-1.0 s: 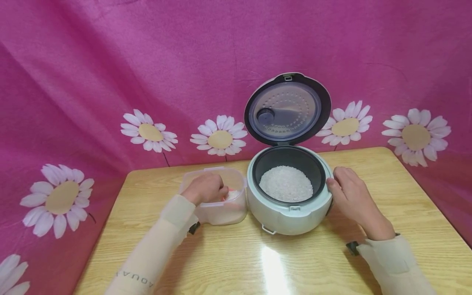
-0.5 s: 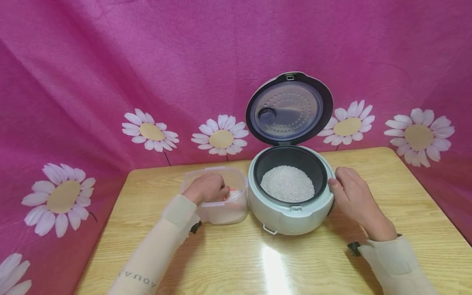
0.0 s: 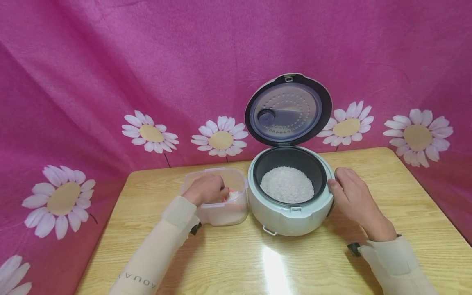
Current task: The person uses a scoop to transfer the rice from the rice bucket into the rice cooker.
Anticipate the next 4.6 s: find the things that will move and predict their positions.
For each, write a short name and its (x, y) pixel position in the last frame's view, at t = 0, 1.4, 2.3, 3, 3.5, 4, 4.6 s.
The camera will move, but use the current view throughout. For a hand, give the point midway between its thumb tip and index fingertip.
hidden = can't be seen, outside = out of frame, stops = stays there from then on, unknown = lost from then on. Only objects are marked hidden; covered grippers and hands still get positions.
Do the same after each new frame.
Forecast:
pink plastic rice scoop: (231, 196) (229, 190) (221, 181) (224, 166) (236, 161) (246, 165) (252, 167)
left hand: (226, 194) (220, 185) (210, 180) (210, 166) (222, 159) (234, 160) (242, 160)

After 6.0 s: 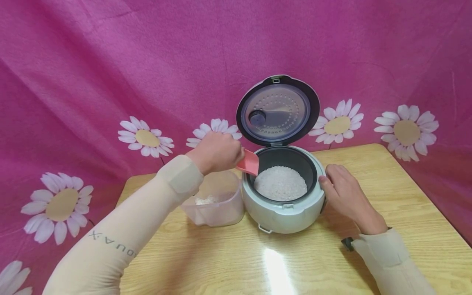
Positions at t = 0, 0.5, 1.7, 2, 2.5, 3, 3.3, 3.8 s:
pink plastic rice scoop: (247, 161) (227, 157) (193, 191) (196, 196) (200, 196) (202, 197) (206, 198) hidden
left hand: (237, 155) (215, 150) (186, 183) (190, 188) (193, 190) (199, 192) (205, 192) (204, 190)

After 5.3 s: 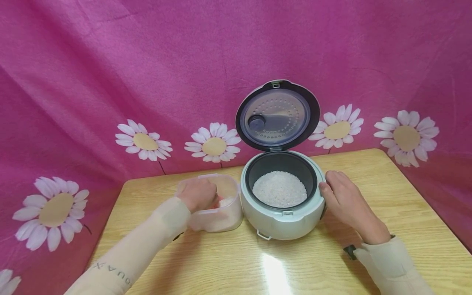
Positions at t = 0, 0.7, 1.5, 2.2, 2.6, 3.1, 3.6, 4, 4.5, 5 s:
pink plastic rice scoop: (218, 202) (222, 201) (224, 200) (225, 200) (224, 198) (223, 194) (219, 191) (213, 187) (209, 180) (220, 167)
left hand: (216, 199) (219, 197) (220, 196) (221, 195) (218, 193) (213, 190) (207, 188) (201, 185) (197, 180) (207, 168)

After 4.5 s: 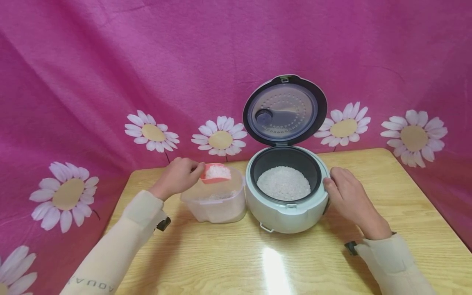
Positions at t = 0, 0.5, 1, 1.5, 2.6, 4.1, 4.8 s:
pink plastic rice scoop: (215, 173) (226, 161) (247, 159) (261, 160) (272, 159) (238, 152) (208, 167)
left hand: (203, 172) (213, 160) (233, 157) (248, 155) (259, 153) (226, 148) (196, 164)

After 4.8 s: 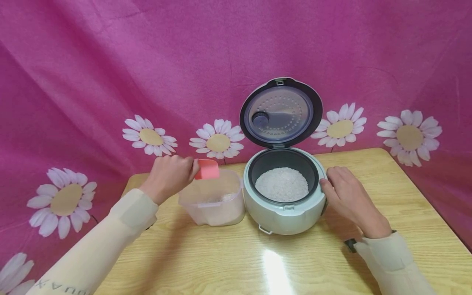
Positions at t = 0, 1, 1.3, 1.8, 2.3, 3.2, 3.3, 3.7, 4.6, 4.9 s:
pink plastic rice scoop: (206, 170) (210, 193) (211, 192) (207, 196) (208, 200) (214, 202) (215, 202) (219, 200) (225, 199) (227, 198)
left hand: (194, 167) (204, 189) (204, 189) (205, 190) (207, 191) (213, 200) (214, 200) (217, 197) (222, 195) (224, 194)

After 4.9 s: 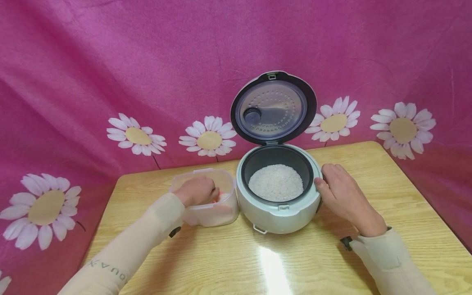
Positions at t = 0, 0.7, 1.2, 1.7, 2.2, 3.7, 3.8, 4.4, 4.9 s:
pink plastic rice scoop: (220, 197) (220, 192) (217, 188) (213, 185) (208, 183) (234, 161) (236, 161) (241, 159) (242, 158)
left hand: (217, 194) (211, 187) (206, 185) (202, 184) (196, 182) (219, 160) (221, 159) (226, 155) (227, 154)

